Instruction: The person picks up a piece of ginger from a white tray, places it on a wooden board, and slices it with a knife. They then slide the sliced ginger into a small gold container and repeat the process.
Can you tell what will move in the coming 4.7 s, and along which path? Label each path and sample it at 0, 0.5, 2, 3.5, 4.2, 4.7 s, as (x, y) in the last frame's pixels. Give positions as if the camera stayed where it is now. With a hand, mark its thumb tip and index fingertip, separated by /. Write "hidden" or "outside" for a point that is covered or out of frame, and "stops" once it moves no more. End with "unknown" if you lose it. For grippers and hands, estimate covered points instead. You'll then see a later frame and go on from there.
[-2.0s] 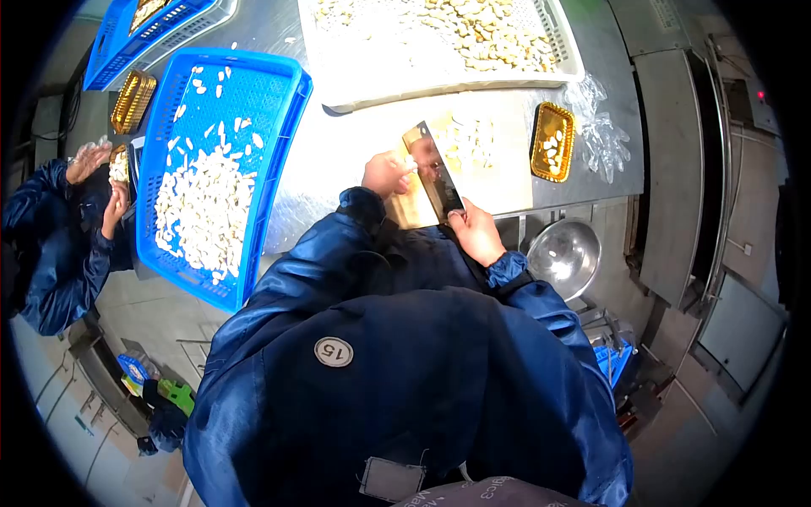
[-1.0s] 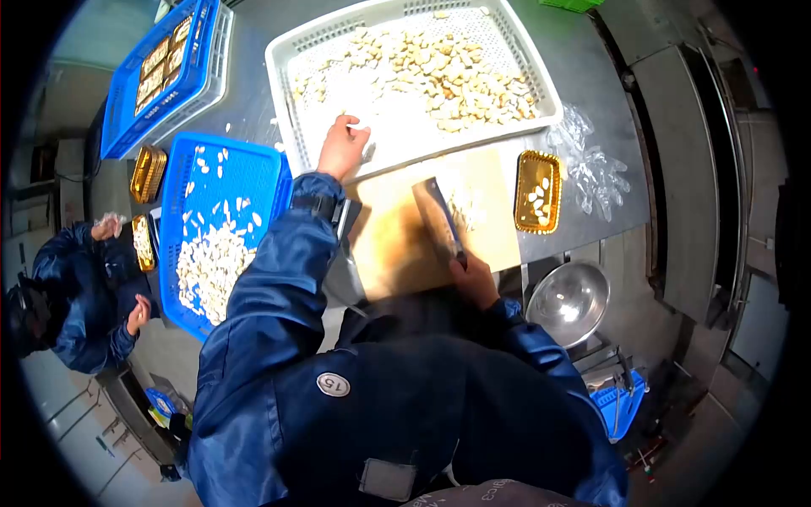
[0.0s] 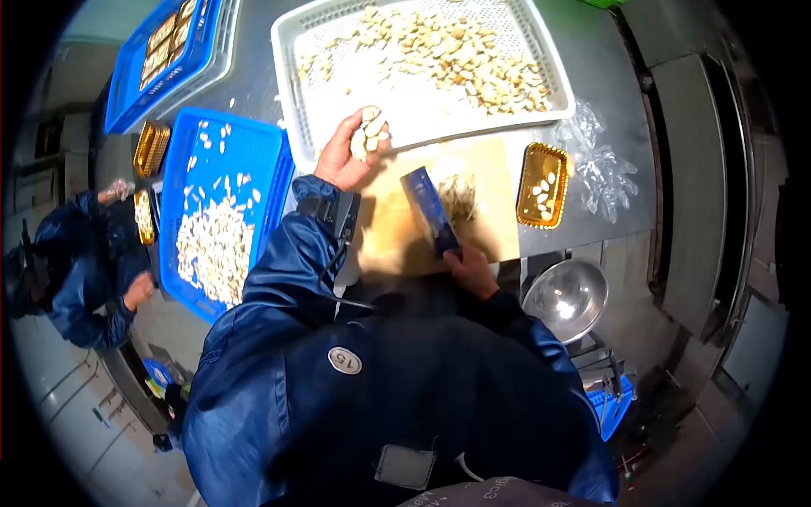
cleaver with red handle: (430, 212) (412, 219) (428, 223) (404, 232) (403, 236) (456, 225)
handful of ginger pieces: (369, 133) (377, 208) (379, 213) (386, 221) (389, 220) hidden
left hand: (359, 114)/(381, 116) (388, 213)/(375, 204) (392, 218)/(381, 200) (391, 223)/(381, 223) (390, 224)/(385, 223) (404, 213)/(400, 204)
right hand: (448, 255)/(451, 251) (429, 256)/(432, 250) (440, 264)/(442, 256) (421, 269)/(425, 261) (424, 272)/(429, 261) (455, 272)/(458, 263)

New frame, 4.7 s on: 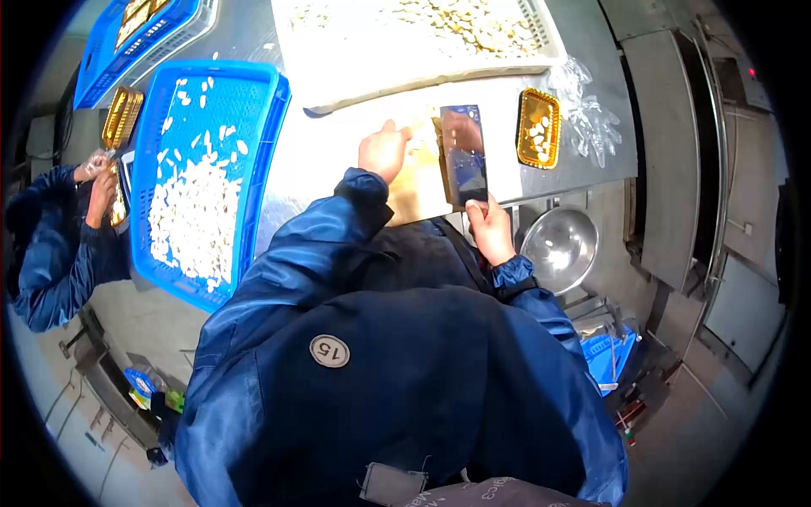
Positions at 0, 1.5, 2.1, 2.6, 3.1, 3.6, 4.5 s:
cleaver with red handle: (465, 158) (398, 173) (437, 156) (419, 168) (421, 160) (433, 163) (416, 171)
handful of ginger pieces: hidden (380, 164) (386, 157) (391, 152) (384, 153) (377, 154) (384, 153)
left hand: (410, 150)/(404, 141) (381, 165)/(378, 166) (398, 158)/(384, 146) (394, 156)/(388, 157) (393, 155)/(388, 154) (392, 155)/(384, 146) (386, 155)/(381, 158)
right hand: (469, 206)/(469, 199) (422, 202)/(425, 198) (449, 197)/(449, 194) (439, 204)/(442, 201) (437, 201)/(438, 196) (446, 203)/(446, 199) (438, 206)/(437, 195)

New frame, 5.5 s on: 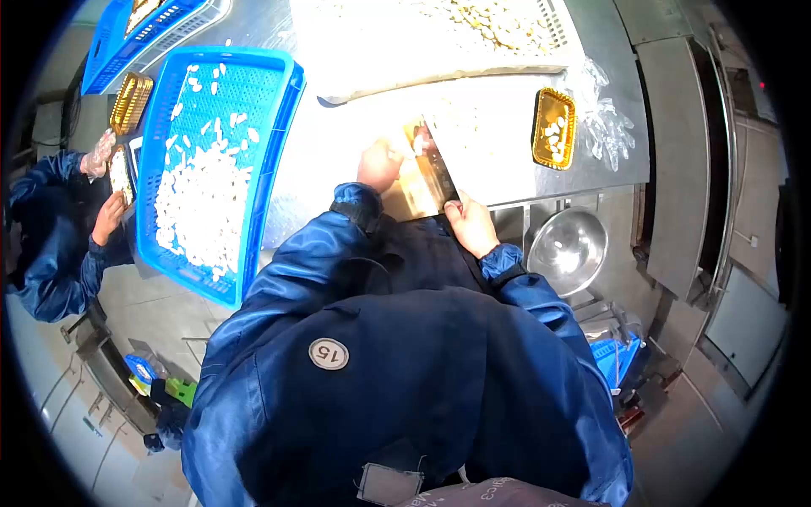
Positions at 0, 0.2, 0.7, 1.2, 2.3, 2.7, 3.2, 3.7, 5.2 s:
cleaver with red handle: (433, 165) (434, 166) (422, 168) (444, 158) (454, 161) (432, 160) (412, 169) (400, 167) (416, 166)
handful of ginger pieces: (395, 150) (394, 149) (394, 150) hidden hidden hidden (385, 147) (361, 181) (386, 147)
left hand: (403, 153)/(394, 155) (400, 154)/(396, 156) (402, 151)/(398, 155) (404, 147)/(394, 144) (400, 130)/(390, 127) (388, 153)/(379, 155) (393, 153)/(379, 155) (366, 165)/(365, 158) (386, 146)/(381, 147)
right hand: (449, 205)/(452, 202) (452, 203)/(456, 202) (449, 204)/(451, 199) (465, 198)/(467, 191) (468, 205)/(471, 200) (450, 199)/(452, 192) (435, 204)/(438, 197) (427, 203)/(427, 198) (441, 205)/(442, 195)

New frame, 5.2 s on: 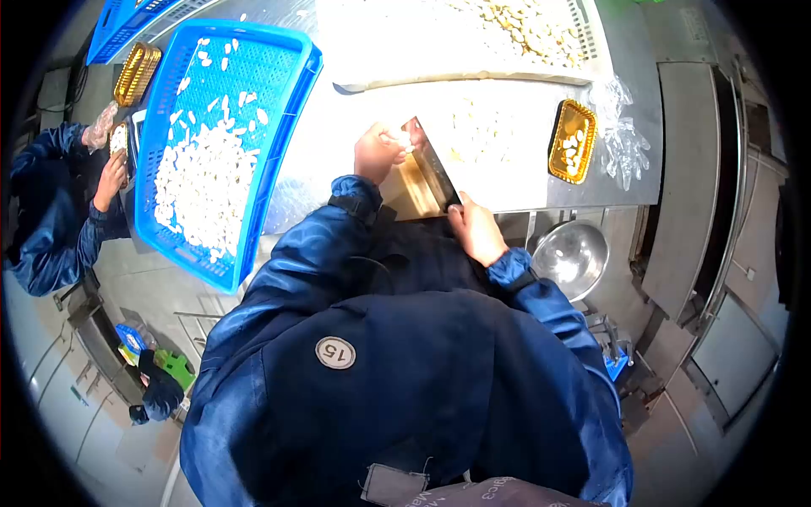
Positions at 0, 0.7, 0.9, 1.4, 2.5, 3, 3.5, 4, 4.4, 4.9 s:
cleaver with red handle: (431, 166) (435, 160) (431, 159) (438, 152) (425, 167) (430, 161) (458, 152) (448, 160) (439, 161) (469, 160)
left hand: (401, 141)/(395, 141) (409, 145)/(407, 146) (412, 144)/(407, 145) (410, 145)/(404, 145) (396, 152)/(388, 158) (389, 155)/(386, 161) (429, 142)/(415, 137) (422, 146)/(414, 144) (426, 144)/(419, 144) (447, 119)/(470, 129)
right hand: (453, 209)/(454, 198) (455, 201)/(458, 189) (464, 200)/(462, 188) (462, 184)/(463, 181) (445, 206)/(448, 198) (449, 203)/(450, 201) (470, 196)/(469, 191) (467, 201)/(468, 198) (461, 199)/(461, 190) (482, 208)/(489, 217)

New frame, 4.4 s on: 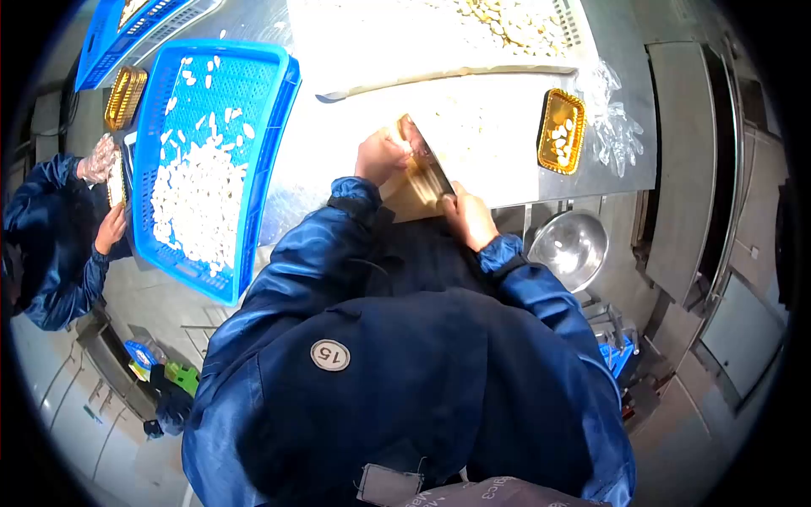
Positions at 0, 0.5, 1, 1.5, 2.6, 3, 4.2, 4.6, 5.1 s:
cleaver with red handle: (424, 162) (452, 160) (523, 210) (488, 186) (213, 215) (359, 142) (535, 162) (528, 166) (529, 166)
pile of sliced ginger: (466, 128) (467, 132) (468, 136) (474, 139) (182, 228) hidden hidden hidden hidden
left hand: (411, 146)/(404, 146) (427, 121)/(452, 128) (470, 128)/(468, 106) (494, 149)/(503, 126) (174, 229)/(164, 223) (273, 227)/(248, 212) (477, 103)/(472, 96) (560, 113)/(560, 107) (481, 133)/(483, 111)
right hand: (449, 198)/(450, 189) (469, 208)/(476, 215) (539, 238)/(539, 248) (502, 187)/(508, 197) (253, 241)/(256, 227) (396, 190)/(405, 193) (532, 200)/(531, 205) stops

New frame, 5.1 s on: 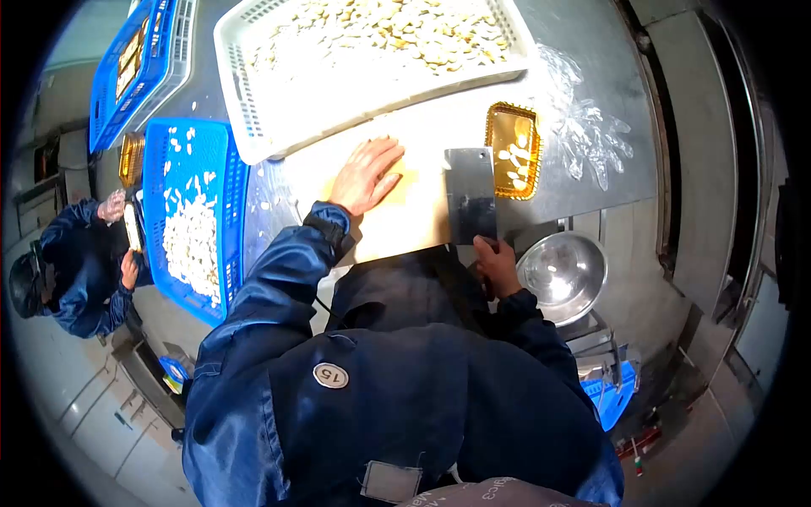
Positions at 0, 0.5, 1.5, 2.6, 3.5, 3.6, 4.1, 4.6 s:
cleaver with red handle: (471, 196) (430, 169) (191, 255) (454, 213) (441, 193) (435, 197) (452, 181) (431, 197)
small bunch of ginger slices: (421, 155) (386, 151) (169, 281) hidden hidden hidden hidden hidden
left hand: (396, 175)/(397, 151) (406, 155)/(390, 129) (174, 263)/(167, 256) (375, 181)/(377, 175) (331, 177)/(332, 168) (330, 183)/(329, 171) (182, 249)/(179, 247) (299, 32)/(274, 26)
right hand: (477, 237)/(476, 243) (441, 211)/(445, 219) (219, 277)/(230, 274) (458, 259)/(461, 262) (459, 239)/(463, 233) (448, 241)/(457, 240) (463, 235)/(467, 227) (433, 247)/(437, 241)

